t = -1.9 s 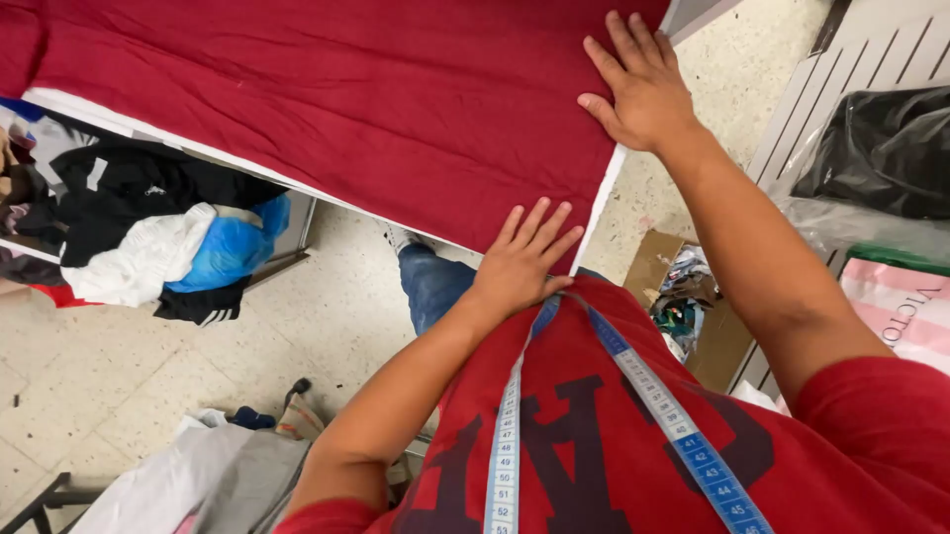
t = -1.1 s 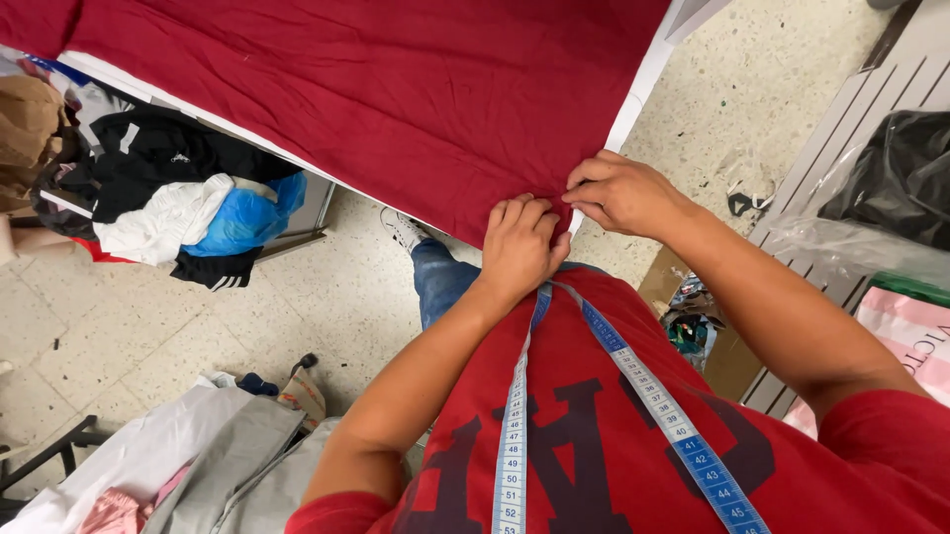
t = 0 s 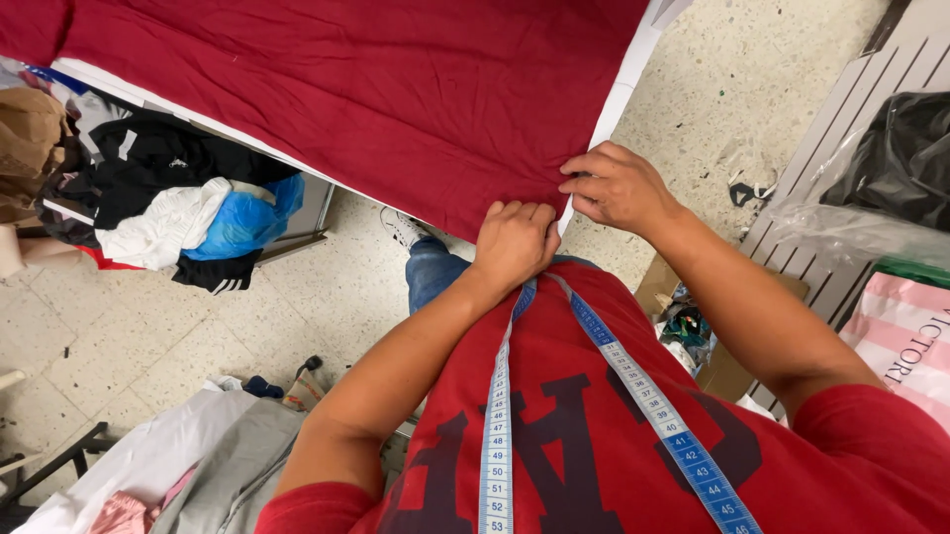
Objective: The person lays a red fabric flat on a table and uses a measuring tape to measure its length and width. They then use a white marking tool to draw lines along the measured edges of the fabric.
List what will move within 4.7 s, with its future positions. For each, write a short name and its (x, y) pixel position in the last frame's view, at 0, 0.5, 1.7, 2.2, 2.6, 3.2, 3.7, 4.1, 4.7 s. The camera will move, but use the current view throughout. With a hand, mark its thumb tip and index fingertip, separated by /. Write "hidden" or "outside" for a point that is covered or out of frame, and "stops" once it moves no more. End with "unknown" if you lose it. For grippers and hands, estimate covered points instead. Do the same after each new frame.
dark red fabric garment: (319, 74) (319, 38) stops
left hand: (556, 226)/(547, 221) (576, 226)/(569, 168) (574, 225)/(576, 179) (347, 93)/(323, 56) (367, 99)/(330, 51) (397, 129)/(387, 71) (450, 181)/(466, 120) stops
right hand: (575, 184)/(564, 190) (617, 129)/(609, 118) (456, 73)/(463, 14) (357, 36)/(346, 12) outside outside outside outside (590, 57)/(627, 18)

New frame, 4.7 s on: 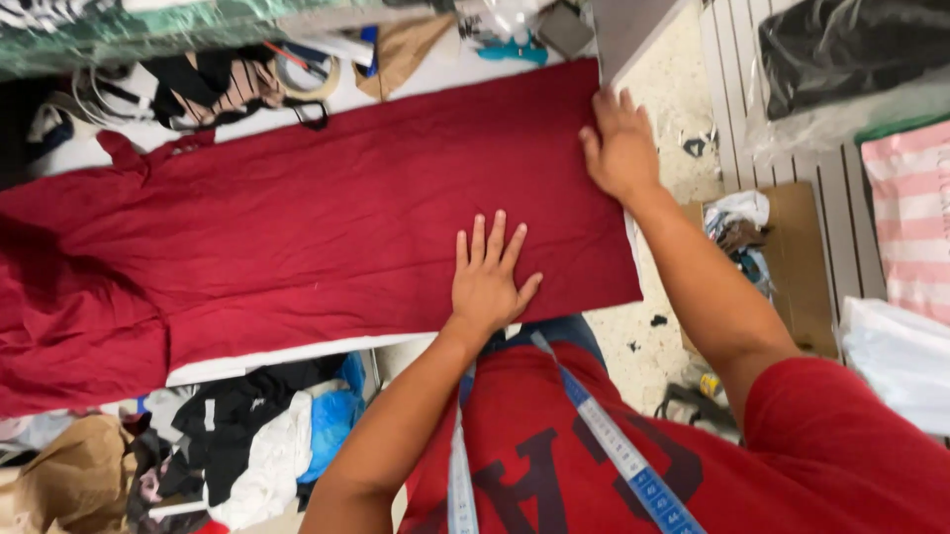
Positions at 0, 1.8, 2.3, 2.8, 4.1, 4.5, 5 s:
dark red fabric garment: (304, 237) (309, 240) (316, 235) (316, 240) (280, 238) (258, 236) (258, 236)
left hand: (540, 276)/(524, 225) (81, 345)/(18, 340) (29, 280)/outside (58, 264)/(23, 237) (155, 184)/(161, 151) (167, 172)/(151, 132) (162, 344)/(150, 310)
right hand: (586, 133)/(595, 94) (536, 148)/(548, 101) (544, 170)/(555, 140) unknown

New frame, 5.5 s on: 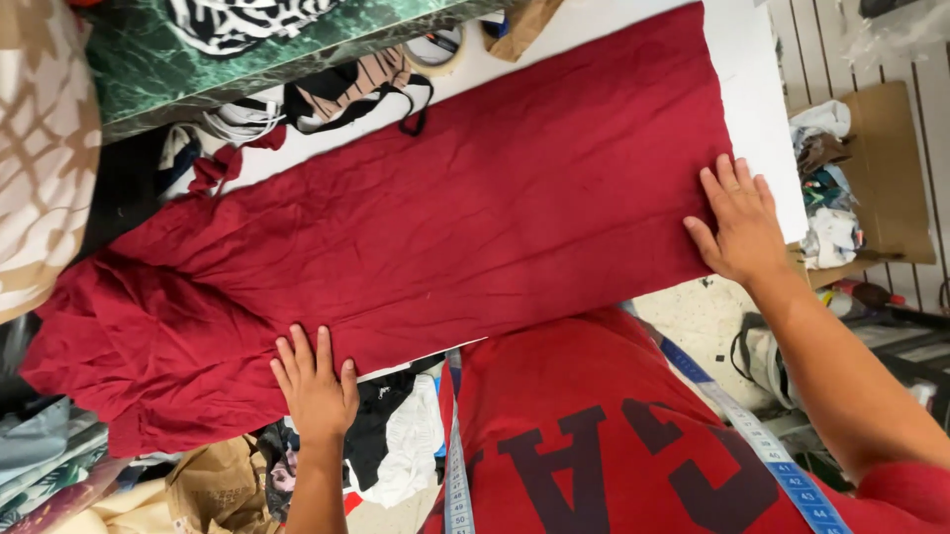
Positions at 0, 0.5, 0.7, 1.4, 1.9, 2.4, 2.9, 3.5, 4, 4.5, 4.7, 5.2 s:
dark red fabric garment: (408, 237) (408, 237) (408, 237) (449, 221) (459, 216) (495, 215) (480, 230) (465, 225) (397, 237) (332, 278) (348, 257) (325, 287)
left hand: (347, 363)/(322, 329) (357, 359)/(315, 330) (408, 338)/(374, 305) (477, 327)/(454, 290) (689, 127)/(681, 87) (734, 82)/(723, 35) (766, 164)/(759, 121) (716, 226)/(710, 192) (184, 432)/(167, 432) (233, 307)/(224, 290) (125, 397)/(86, 417) (125, 379)/(127, 371)
right hand: (694, 220)/(708, 170) (817, 217)/(827, 200) (763, 244)/(775, 245) (745, 193)/(750, 190) (736, 185)/(733, 179) (737, 73)/(729, 63) (704, 23)/(683, 4) (691, 66)/outside (611, 164)/(608, 132) (486, 241)/(476, 228) (494, 240)/(485, 226) (522, 256)/(513, 242)

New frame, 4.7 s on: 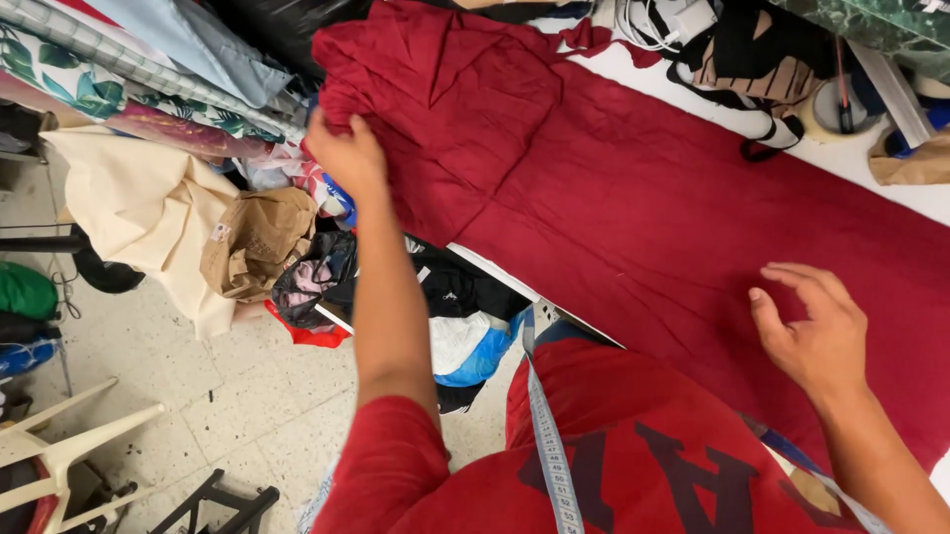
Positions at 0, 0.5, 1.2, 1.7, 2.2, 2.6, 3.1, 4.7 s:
dark red fabric garment: (601, 190) (605, 194) (652, 217) (659, 222) (676, 248) (720, 287) (734, 298) (721, 306)
left hand: (363, 120)/(331, 105) (413, 110)/(418, 107) (471, 173)/(469, 169) (687, 290)/(691, 290) (834, 437)/(833, 425) (844, 453)/(912, 437) (799, 469)/(808, 460) (928, 515)/(925, 493)
right hand: (759, 291)/(765, 276) (755, 323)/(758, 306) (718, 323)/(714, 306) (755, 310)/(755, 291) (801, 341)/(788, 308) (821, 238)/(807, 214) outside unknown

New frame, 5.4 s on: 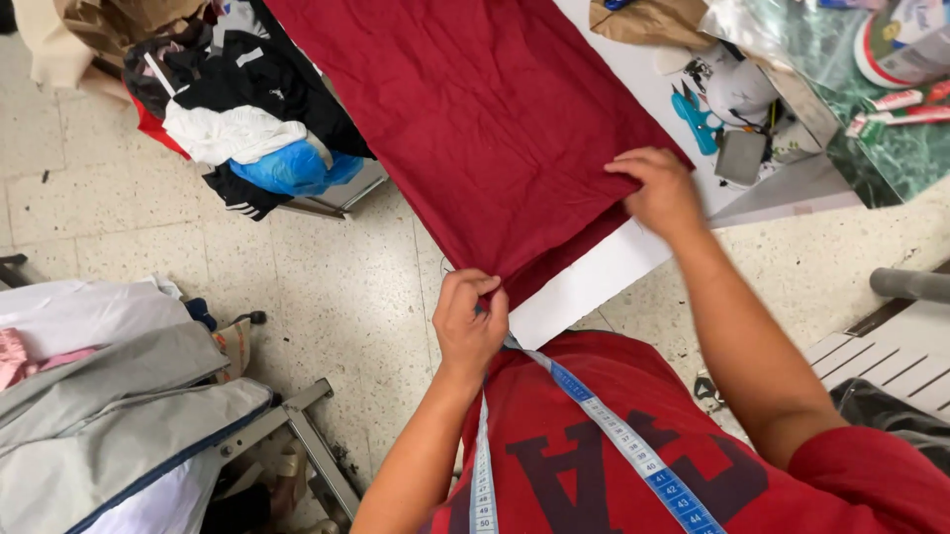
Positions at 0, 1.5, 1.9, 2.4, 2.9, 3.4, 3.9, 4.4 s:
dark red fabric garment: (460, 96) (459, 83) (468, 96) (469, 110) (481, 121) (483, 126) (491, 127) (490, 136)
left hand: (491, 282)/(499, 285) (455, 282)/(467, 273) (481, 310)/(490, 303) (483, 312)/(481, 296) (499, 318)/(493, 308) (492, 320)/(487, 307) (506, 320)/(502, 316) (502, 315)/(480, 309)
right hand: (634, 192)/(611, 171) (703, 122)/(661, 86) (724, 143)/(673, 122) (689, 158)/(676, 146) (689, 164)/(694, 141) (704, 154)/(704, 129) (717, 141)/(704, 115) (701, 159)/(689, 140)

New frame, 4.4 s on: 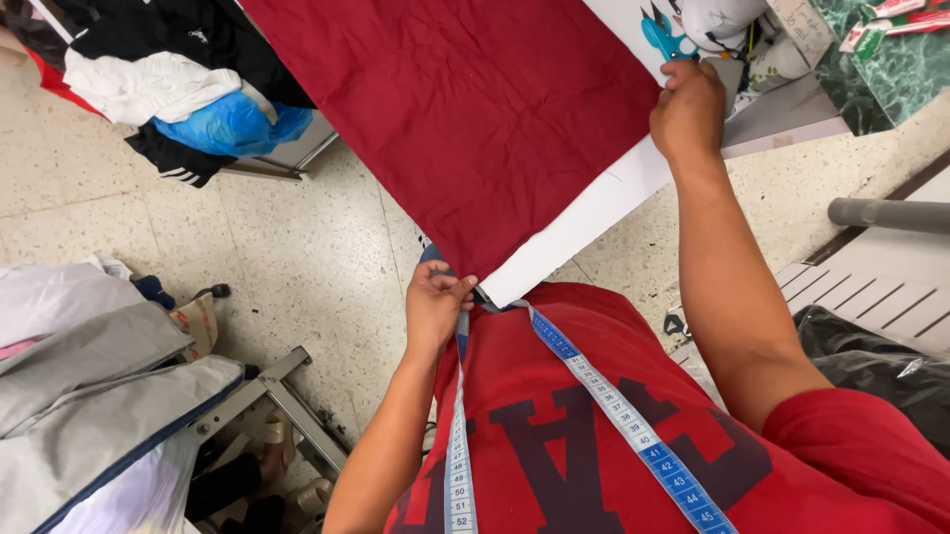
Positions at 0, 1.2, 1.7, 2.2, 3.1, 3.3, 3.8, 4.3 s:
dark red fabric garment: (445, 77) (454, 98) (461, 101) (459, 94) (417, 63) (426, 72) (433, 95) (441, 124)
left hand: (473, 276)/(450, 270) (469, 273)/(457, 287) (475, 278)/(466, 288) (470, 280)/(461, 283) (429, 240)/(428, 239) (432, 242)/(432, 243) (447, 261)/(448, 235) (460, 282)/(464, 279)
right hand: (676, 93)/(663, 72) (583, 160)/(617, 108) (586, 156)/(620, 103) (502, 232)/(542, 170) (455, 249)/(505, 187) (449, 272)/(476, 218) (462, 287)/(462, 279) (456, 285)/(455, 287)

